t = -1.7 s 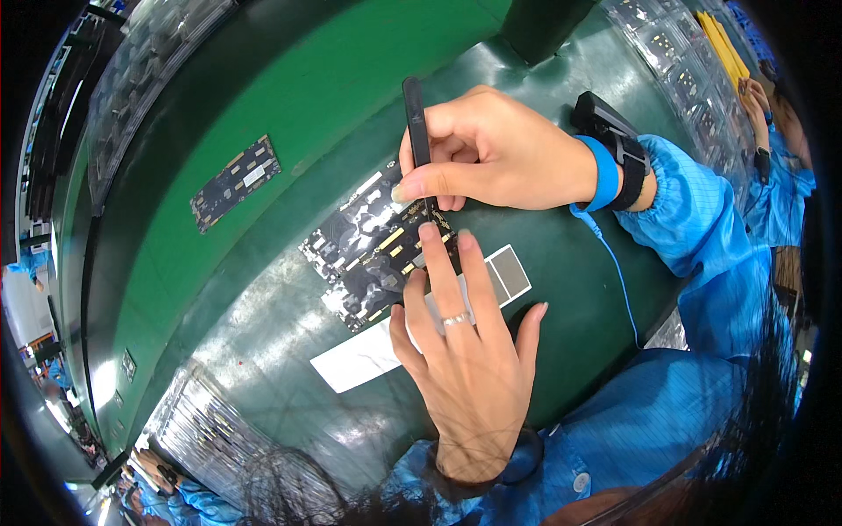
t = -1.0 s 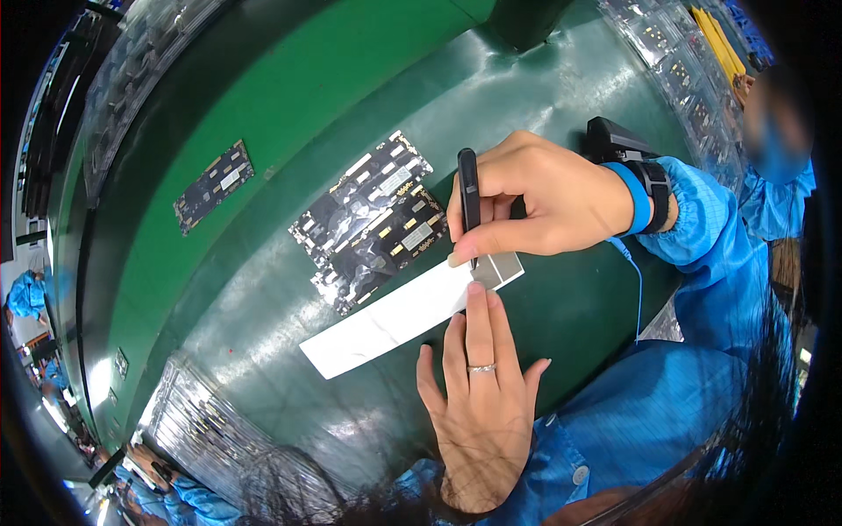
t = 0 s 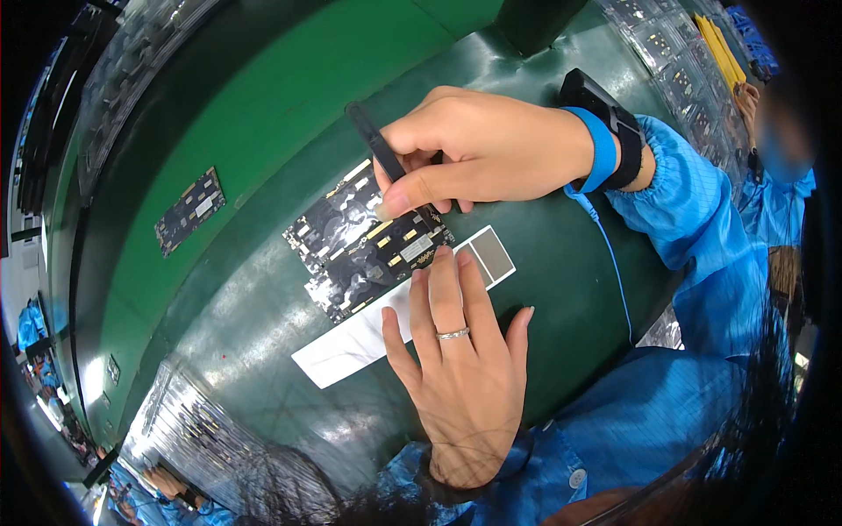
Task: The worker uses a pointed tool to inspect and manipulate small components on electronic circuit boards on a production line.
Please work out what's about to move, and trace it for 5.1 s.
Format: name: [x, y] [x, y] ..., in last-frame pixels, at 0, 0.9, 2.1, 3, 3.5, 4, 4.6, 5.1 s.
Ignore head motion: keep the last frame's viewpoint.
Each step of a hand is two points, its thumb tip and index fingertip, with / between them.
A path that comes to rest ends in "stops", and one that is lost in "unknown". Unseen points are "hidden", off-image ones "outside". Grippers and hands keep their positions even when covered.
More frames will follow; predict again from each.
black tweezers: [385, 158] [419, 160] [361, 135] [371, 129] [504, 42] [514, 70] [524, 60] [516, 158]
black circuit board: [378, 264] [378, 264] [372, 230] [382, 209] [415, 218] [314, 163] [209, 113] [209, 113]
black circuit board: hidden hidden [409, 5] [409, 5] [409, 5] [409, 5] [442, 202] [429, 183]
left hand: [520, 315]/[462, 263] [534, 306]/[460, 247] [503, 288]/[439, 234] [496, 256]/[416, 203] [397, 246]/[375, 205] [356, 42]/[341, 8] [418, 236]/[386, 207] [557, 321]/[529, 241]
right hand: [384, 210]/[420, 200] [418, 216]/[422, 199] [345, 181]/[374, 178] [366, 166]/[388, 163] [487, 59]/[469, 61] [496, 87]/[484, 90] [513, 67]/[495, 68] [520, 201]/[507, 183]

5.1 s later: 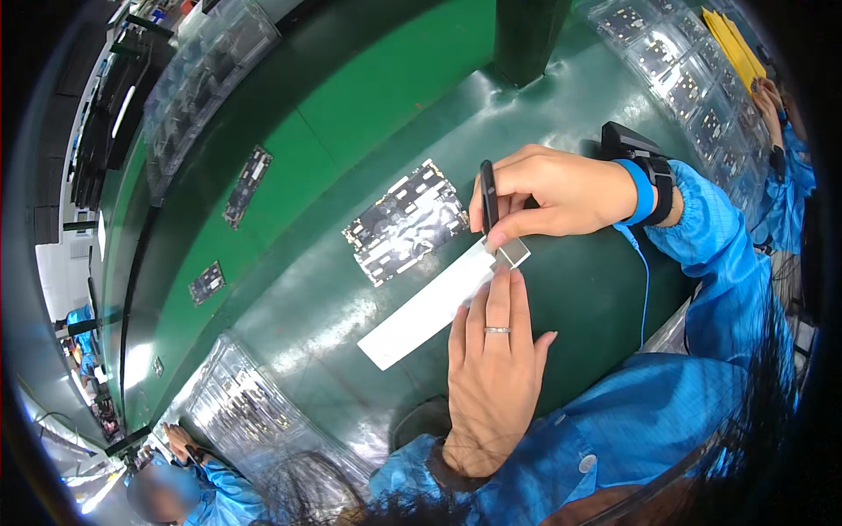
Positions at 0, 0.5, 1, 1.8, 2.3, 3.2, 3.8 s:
black tweezers: [489, 206] [486, 214] [436, 136] [363, 213] [368, 212] [512, 224] [409, 209]
black circuit board: [413, 241] [413, 241] [404, 241] [405, 262] [401, 261] [434, 249] [434, 249]
left hand: [543, 337]/[509, 273] [549, 332]/[515, 276] [510, 278]/[463, 226] [500, 320]/[433, 273] [497, 310]/[422, 269] [567, 349]/[516, 292] [534, 326]/[486, 286]
right hand: [492, 245]/[484, 228] [490, 253]/[488, 234] [427, 170]/[428, 166] [360, 252]/[385, 237] [369, 252]/[384, 237] [505, 258]/[506, 245] [404, 246]/[421, 238]

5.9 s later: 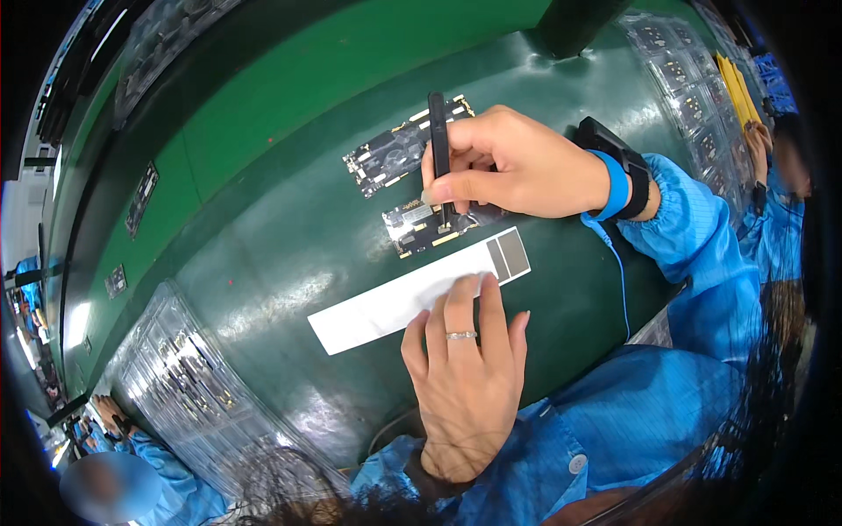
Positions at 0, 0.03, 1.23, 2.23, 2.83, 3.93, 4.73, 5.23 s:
black tweezers: [441, 158] [439, 158] [428, 164] [522, 126] [528, 240] [506, 113] [472, 147] [466, 150]
black circuit board: [407, 146] [407, 146] [407, 146] [407, 146] [407, 146] [447, 225] [467, 221] [467, 221]
black circuit board: [441, 222] [441, 222] [437, 223] [363, 33] stops
left hand: [516, 326]/[482, 280] [515, 322]/[480, 276] [505, 301]/[455, 243] [403, 128]/[390, 77] [507, 359]/[508, 292] [539, 285]/[515, 222] [541, 314]/[512, 249] [540, 310]/[512, 246]
right hand: [433, 198]/[437, 191] [431, 199]/[437, 190] [429, 203]/[430, 195] [512, 157]/[507, 153] [535, 287]/[531, 258] [498, 150]/[495, 151] [468, 193]/[468, 188] [464, 194]/[464, 189]

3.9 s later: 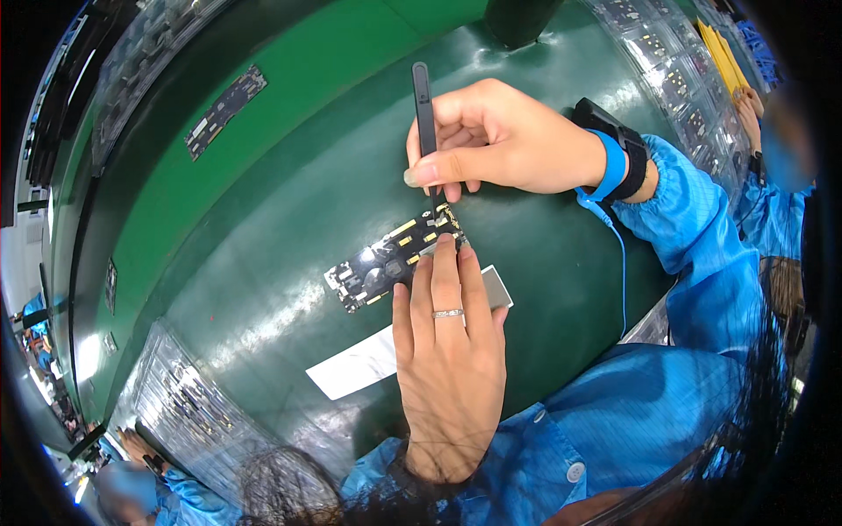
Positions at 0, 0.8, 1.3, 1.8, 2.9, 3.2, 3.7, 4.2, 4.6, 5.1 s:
black tweezers: [426, 134] [398, 178] [391, 183] [374, 168] [385, 155] [385, 155] [383, 155] [381, 158] [379, 158] [383, 143]
black circuit board: [395, 258] [399, 260] [399, 260] [399, 258] [404, 251] [405, 250] stops
left hand: [501, 312]/[463, 250] [508, 341]/[464, 279] [506, 338]/[462, 276] [505, 323]/[457, 261] [511, 311]/[464, 248] stops
right hand: [416, 181]/[424, 178] [395, 231]/[402, 222] [389, 233]/[396, 224] [372, 219]/[384, 210] [382, 199]/[393, 198] [380, 200]/[394, 197] [382, 202]/[396, 197] [376, 202]/[393, 199] [375, 206]/[392, 199] [375, 190]/[379, 188]

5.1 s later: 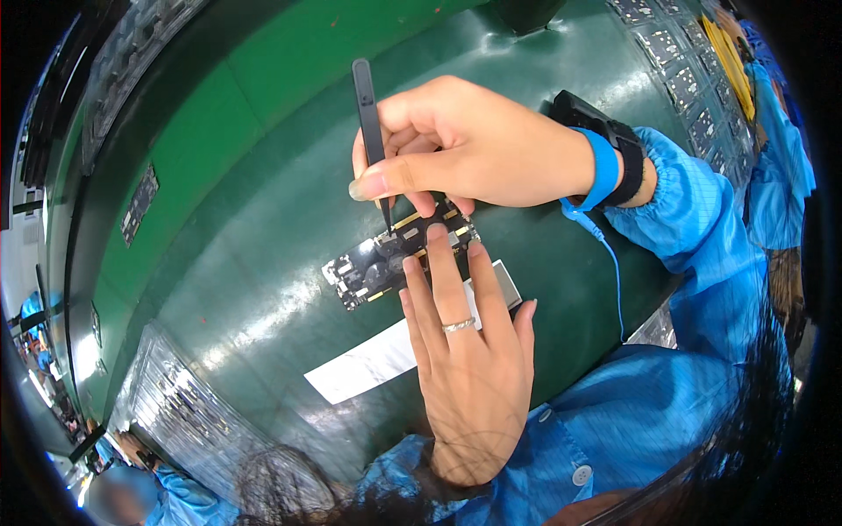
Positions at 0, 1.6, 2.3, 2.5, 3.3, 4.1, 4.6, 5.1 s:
black tweezers: [374, 142] [448, 137] [491, 144] [496, 185] [479, 233] [497, 176] [498, 175] [495, 184]
left hand: [524, 309]/[473, 246] [539, 301]/[496, 244] [541, 299]/[490, 235] [562, 348]/[514, 286] [563, 366]/[520, 315] [552, 328]/[509, 278] [553, 329]/[509, 276] [545, 327]/[501, 269]
right hand: [365, 195]/[370, 192] [441, 187]/[449, 179] [475, 200]/[467, 177] [492, 245]/[485, 222] [483, 291]/[480, 264] [479, 221]/[476, 215] stops

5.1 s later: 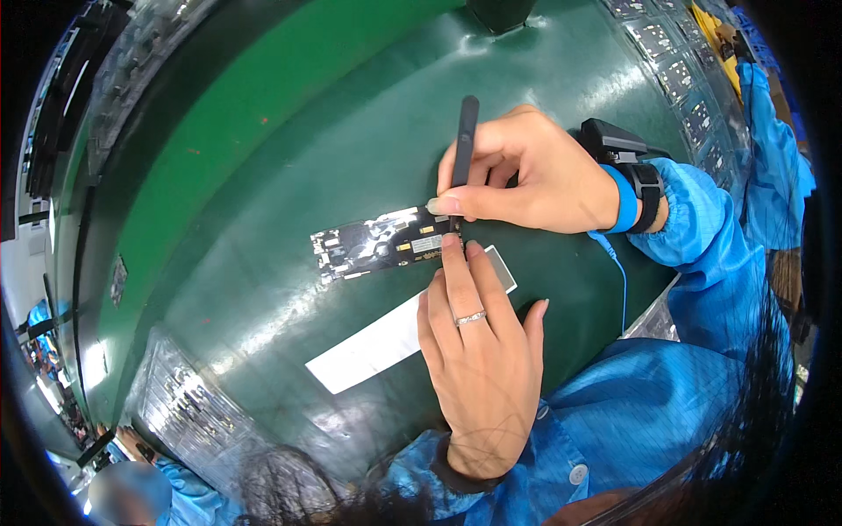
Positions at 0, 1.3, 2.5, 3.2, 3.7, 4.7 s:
black circuit board: [385, 243] [687, 207] [643, 349] [642, 347] [659, 339] hidden
left hand: [529, 308]/[475, 246] [602, 113]/[621, 63] [637, 254]/[657, 228] [755, 223]/[744, 169] [744, 266]/[736, 237] [691, 307]/[695, 279]
right hand: [447, 200]/[449, 191] [679, 215]/[686, 209] [627, 357]/[643, 343] [629, 360]/[645, 349] [643, 351]/[661, 328] [650, 327]/[660, 305]

